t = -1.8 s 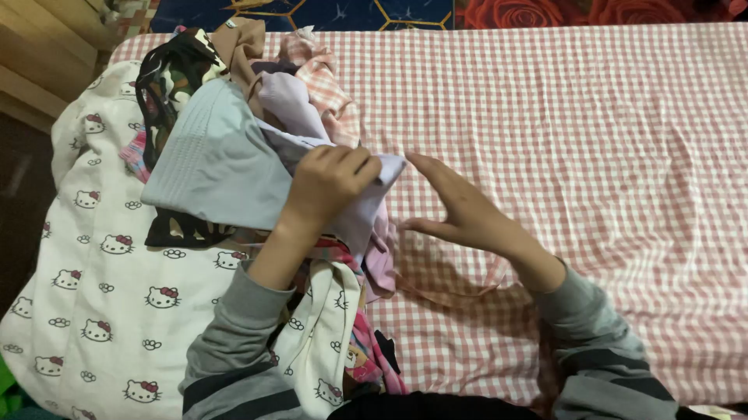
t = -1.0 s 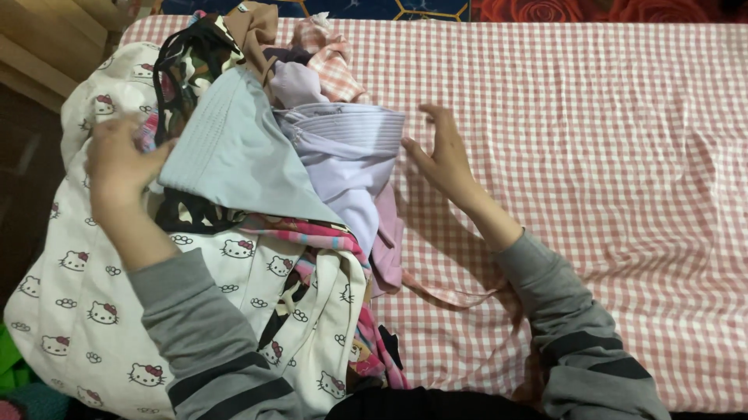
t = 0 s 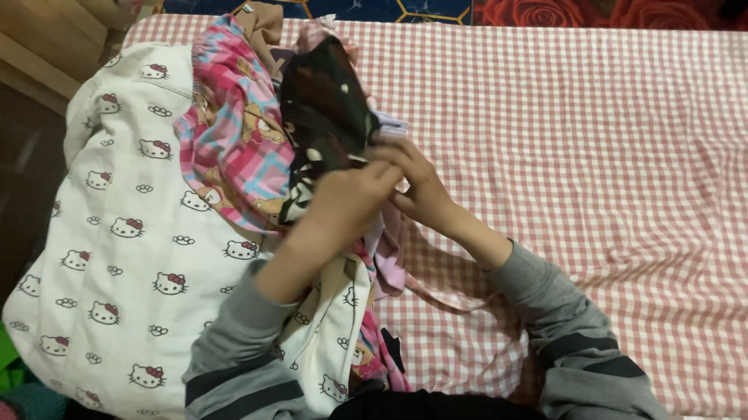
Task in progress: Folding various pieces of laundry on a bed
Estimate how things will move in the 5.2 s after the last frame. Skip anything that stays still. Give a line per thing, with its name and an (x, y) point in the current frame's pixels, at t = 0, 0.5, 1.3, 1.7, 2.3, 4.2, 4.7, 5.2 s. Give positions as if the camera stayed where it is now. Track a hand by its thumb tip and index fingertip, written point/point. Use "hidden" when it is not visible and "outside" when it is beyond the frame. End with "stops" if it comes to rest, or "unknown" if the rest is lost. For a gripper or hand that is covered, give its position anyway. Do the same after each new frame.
white Hello Kitty jacket: (146, 251) (146, 251) (181, 218) (182, 219) (216, 222) (435, 109) (456, 155) (421, 217)
pink plaid teddy bear garment: (240, 134) (243, 137) (355, 136) (361, 136) (258, 205) stops
camouflage garment: (327, 117) (336, 139) (372, 177) (371, 179) hidden (352, 398) stops
left hand: (371, 194)/(395, 177) (229, 149)/(206, 161) (319, 146)/(323, 125) (311, 134)/(302, 123) (389, 193)/(385, 149) (184, 25)/(211, 3) (245, 121)/(272, 120) (275, 364)/(283, 329)
right hand: (380, 184)/(369, 150) (404, 152)/(400, 143) (376, 181)/(365, 144) (393, 160)/(380, 149) (360, 197)/(354, 171) unknown

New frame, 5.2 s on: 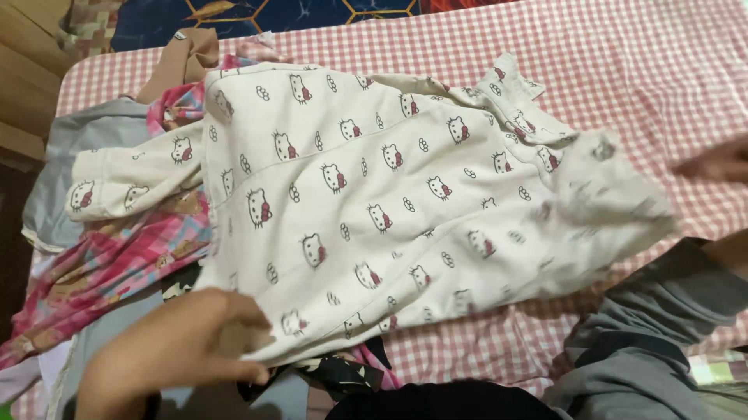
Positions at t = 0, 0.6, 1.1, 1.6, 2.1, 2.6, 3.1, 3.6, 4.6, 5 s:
white Hello Kitty jacket: (386, 204) (371, 212) (397, 231) (395, 235) (378, 184) (379, 185) (391, 182) (399, 170) (395, 161) (405, 152)
left hand: (257, 367)/(263, 333) (261, 111)/(239, 72) (296, 262)/(333, 229) (276, 295)/(283, 253) (187, 28)/outside (303, 297)/(302, 283) (321, 345)/(305, 319) (251, 249)/(243, 224) (169, 212)/(190, 227) (153, 246)/(169, 266)
right hand: (707, 197)/(676, 163) (446, 85)/(445, 73) (390, 103)/(410, 115) (473, 55)/(468, 73) outside (540, 221)/(510, 199) (669, 206)/(642, 195) (641, 106)/(630, 96) (673, 111)/(670, 92) (679, 75)/(722, 27)

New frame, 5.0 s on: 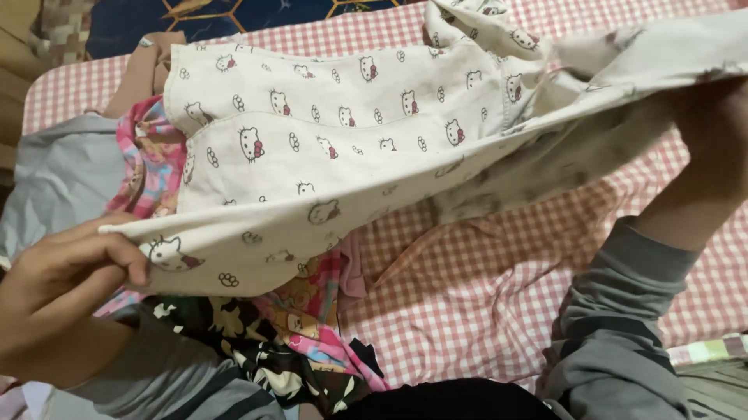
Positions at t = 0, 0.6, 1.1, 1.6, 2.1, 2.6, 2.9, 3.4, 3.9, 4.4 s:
white Hello Kitty jacket: (374, 157) (366, 150) (366, 148) (370, 173) (367, 166) (371, 168) (375, 168) stops
left hand: (118, 269)/(135, 289) (205, 212)/(225, 198) (211, 275)/(202, 254) (207, 342)/(230, 293) (219, 255)/(219, 223) (223, 266)/(203, 260) (209, 266)/(191, 256) (210, 270)/(199, 252) (211, 271)/(201, 247) (332, 264)/(324, 229)
right hand: (650, 63)/(690, 12) (567, 127)/(572, 113) (572, 130)/(562, 125) (643, 196)/(629, 187) (599, 151)/(610, 112) (585, 101)/(599, 101) (623, 53)/(635, 61) (615, 119)/(620, 127) (615, 134)/(632, 133) (579, 169)/(591, 175)

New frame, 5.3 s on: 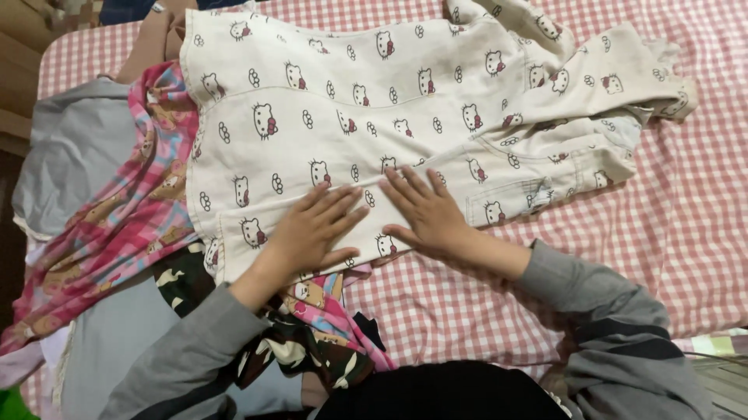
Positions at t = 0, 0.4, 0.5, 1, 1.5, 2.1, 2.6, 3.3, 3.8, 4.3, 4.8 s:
white Hello Kitty jacket: (392, 140) (392, 140) (392, 140) (392, 140) (392, 140) (392, 140) (397, 139) (389, 133) (384, 133) (387, 122) (393, 140)
left hand: (366, 254)/(372, 206) (295, 245)/(303, 204) (279, 237)/(286, 198) (331, 232)/(337, 195) (328, 243)/(339, 199) (216, 165)/(206, 130) (333, 89)/(314, 34) (499, 217)/(497, 193) (483, 178)/(477, 161) (393, 202)/(418, 161) (292, 235)/(308, 183)
right hand: (379, 230)/(380, 182) (437, 180)/(457, 137) (445, 177)/(468, 134) (424, 199)/(439, 149) (437, 221)/(445, 168) (541, 149)/(527, 124) (634, 112)/(641, 105) (570, 116)/(578, 75) (545, 114)/(546, 71) (583, 131)/(580, 118) (594, 130)/(590, 131)

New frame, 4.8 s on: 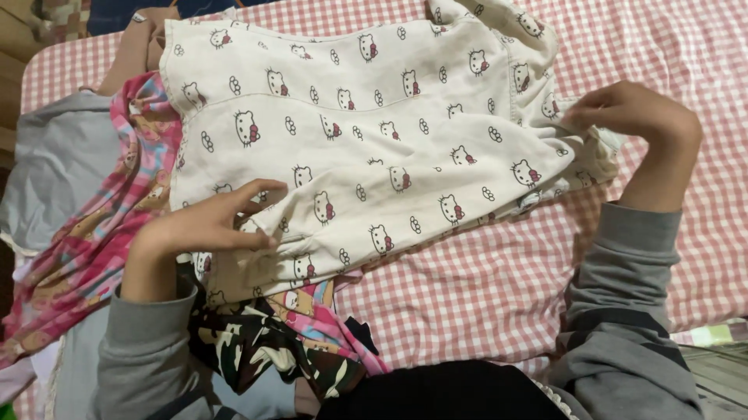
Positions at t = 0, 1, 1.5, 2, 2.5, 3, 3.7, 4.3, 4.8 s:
left hand: (272, 248)/(287, 194) (342, 237)/(336, 207) (299, 198)/(290, 181) (271, 183)/(238, 195) (333, 241)/(327, 195) (290, 228)/(281, 182) (346, 239)/(343, 196) (252, 176)/(248, 145) (205, 48)/(203, 18)
right hand: (569, 124)/(566, 125) (505, 160)/(515, 151) (523, 121)/(522, 127) (483, 112)/(490, 110) (369, 218)/(365, 168) (448, 153)/(473, 114) (384, 215)/(381, 171) (459, 144)/(463, 113) (465, 11)/outside

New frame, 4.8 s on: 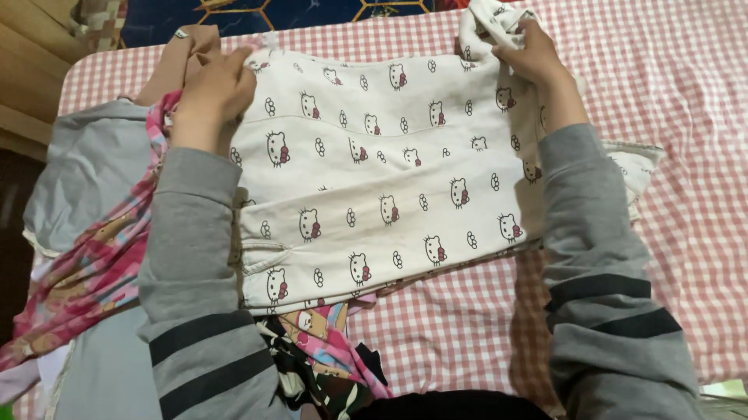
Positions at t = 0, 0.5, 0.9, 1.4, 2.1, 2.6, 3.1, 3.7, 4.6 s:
white Hello Kitty jacket: (392, 169) (396, 163) (402, 204) (403, 213) (399, 212) (399, 206) (405, 207) (408, 206) (406, 200)
left hand: (247, 70)/(248, 42) (218, 70)/(216, 38) (202, 206)/(207, 210) (216, 256)/(236, 239) (268, 170)/(252, 139) (244, 152)/(221, 156) (244, 152)/(216, 157) (214, 181)/(201, 159) (220, 147)/(207, 130)

